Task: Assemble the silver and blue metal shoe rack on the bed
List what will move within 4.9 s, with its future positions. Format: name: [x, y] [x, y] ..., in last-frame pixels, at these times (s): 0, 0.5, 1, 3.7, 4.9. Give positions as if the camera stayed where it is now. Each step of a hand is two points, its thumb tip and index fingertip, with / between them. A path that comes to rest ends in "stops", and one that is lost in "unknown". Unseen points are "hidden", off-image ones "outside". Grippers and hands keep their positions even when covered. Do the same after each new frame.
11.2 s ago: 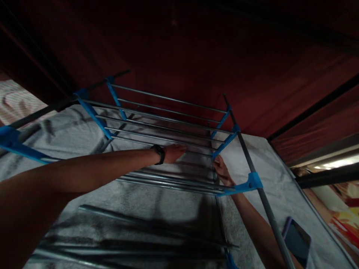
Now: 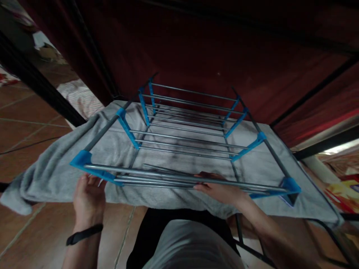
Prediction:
silver and blue metal shoe rack: [185, 143] [191, 151] [193, 153] [196, 149] [183, 152]
left hand: [87, 175]/[91, 174] [87, 174]/[108, 164] [97, 173]/[111, 166] unknown
right hand: [198, 185]/[193, 181] [196, 187]/[194, 183] [197, 191]/[195, 187] [189, 180]/[180, 176] [184, 179]/[180, 174]

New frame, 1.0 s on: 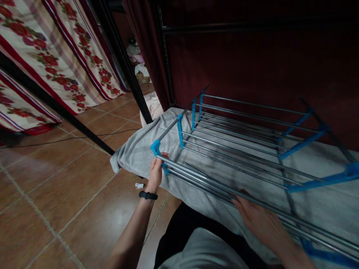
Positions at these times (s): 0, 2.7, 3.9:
silver and blue metal shoe rack: [238, 163] [247, 159] [231, 159]
right hand: [237, 205]/[235, 200] [236, 187]/[225, 181] [228, 185]/[222, 179]

